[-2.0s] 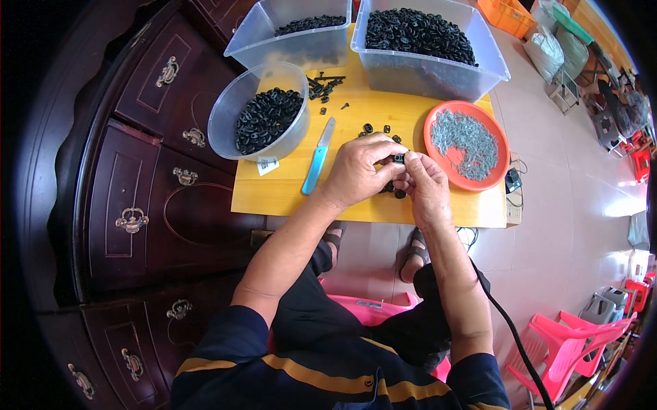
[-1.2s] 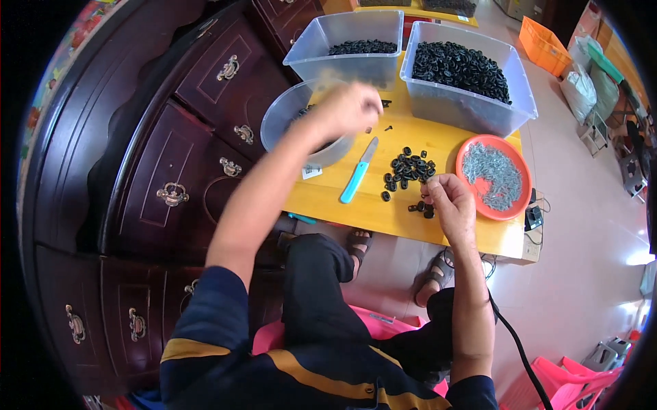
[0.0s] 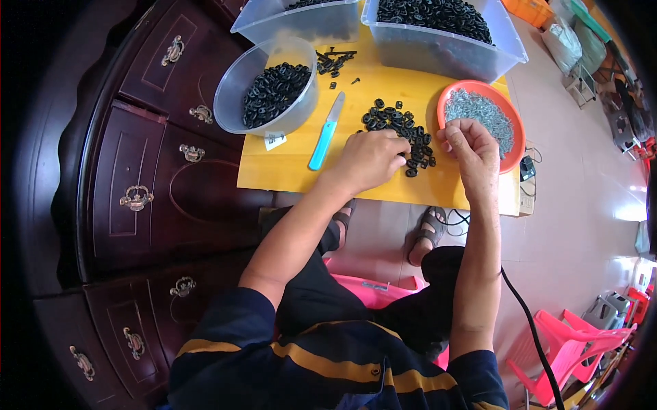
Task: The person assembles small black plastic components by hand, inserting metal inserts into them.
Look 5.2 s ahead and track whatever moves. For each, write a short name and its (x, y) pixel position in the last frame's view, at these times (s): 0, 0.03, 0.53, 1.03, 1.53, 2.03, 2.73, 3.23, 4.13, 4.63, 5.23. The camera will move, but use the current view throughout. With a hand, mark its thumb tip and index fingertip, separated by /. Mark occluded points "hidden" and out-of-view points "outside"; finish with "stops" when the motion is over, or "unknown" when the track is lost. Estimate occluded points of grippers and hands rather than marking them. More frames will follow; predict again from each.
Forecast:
small black plastic plunger: hidden hidden hidden hidden (394, 136) hidden hidden (414, 135) (413, 137) stops
left hand: (403, 164)/(404, 151) (403, 163)/(404, 150) (391, 161)/(387, 158) (388, 163)/(384, 160) (397, 141)/(402, 132) (396, 134)/(404, 127) (400, 130)/(400, 124) (415, 138)/(413, 134) (412, 141)/(409, 140) (412, 142)/(413, 139) (405, 143)/(405, 143)
right hand: (452, 127)/(447, 130) (452, 127)/(447, 130) (451, 130)/(447, 130) (490, 131)/(492, 130) (472, 141)/(474, 144) (480, 132)/(483, 136) (474, 124)/(473, 120) (426, 138)/(426, 133) (422, 143)/(425, 137) stops

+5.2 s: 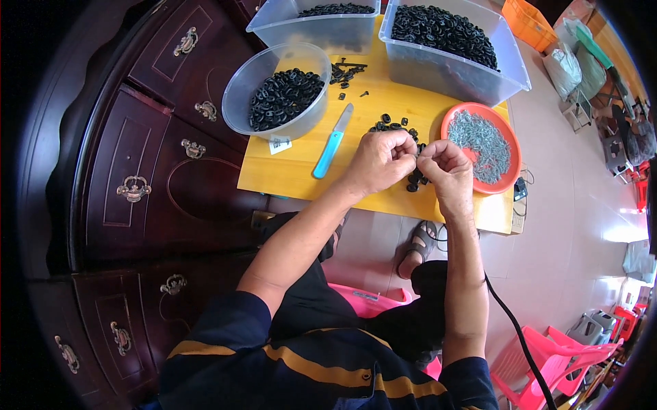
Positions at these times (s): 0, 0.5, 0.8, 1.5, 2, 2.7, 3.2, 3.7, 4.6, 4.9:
small black plastic plunger: (413, 156) (414, 151) (415, 148) (420, 148) hidden hidden (426, 154) (414, 141) stops
left hand: (409, 158)/(409, 158) (412, 157)/(410, 158) (413, 149)/(411, 149) (412, 150)/(414, 145) (410, 153)/(412, 136) (415, 152)/(421, 146) (420, 155)/(421, 152) (407, 144)/(412, 138) (407, 143)/(411, 141) (408, 146)/(411, 144)
right hand: (421, 159)/(426, 155) (485, 158)/(484, 150) (427, 153)/(423, 152) (432, 146)/(428, 150) (428, 147)/(425, 149) (434, 146)/(429, 149) (438, 146)/(434, 149) (432, 146)/(429, 148) (422, 149)/(420, 152) (419, 151)/(418, 153)

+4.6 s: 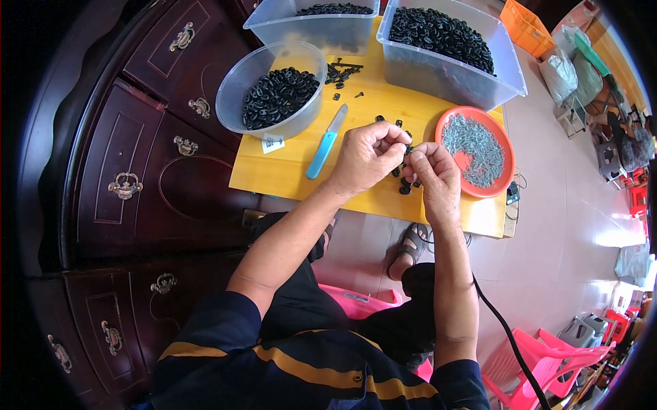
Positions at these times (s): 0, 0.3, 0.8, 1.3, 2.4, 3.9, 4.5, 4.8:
small black plastic plunger: (408, 147) (408, 148) (406, 150) (394, 131) stops
black oval plastic housing: hidden hidden hidden hidden (402, 155) (415, 144) stops
left hand: (402, 146)/(405, 144) (402, 148)/(406, 146) (402, 150)/(404, 149) (394, 137)/(398, 127) (392, 135)/(398, 125) (394, 138)/(398, 126) stops
right hand: (416, 152)/(414, 155) (414, 154)/(412, 156) (411, 157)/(410, 156) (427, 148)/(425, 143) (402, 162)/(409, 165) (416, 151)/(420, 136) (420, 150)/(415, 140) (417, 148)/(412, 141)

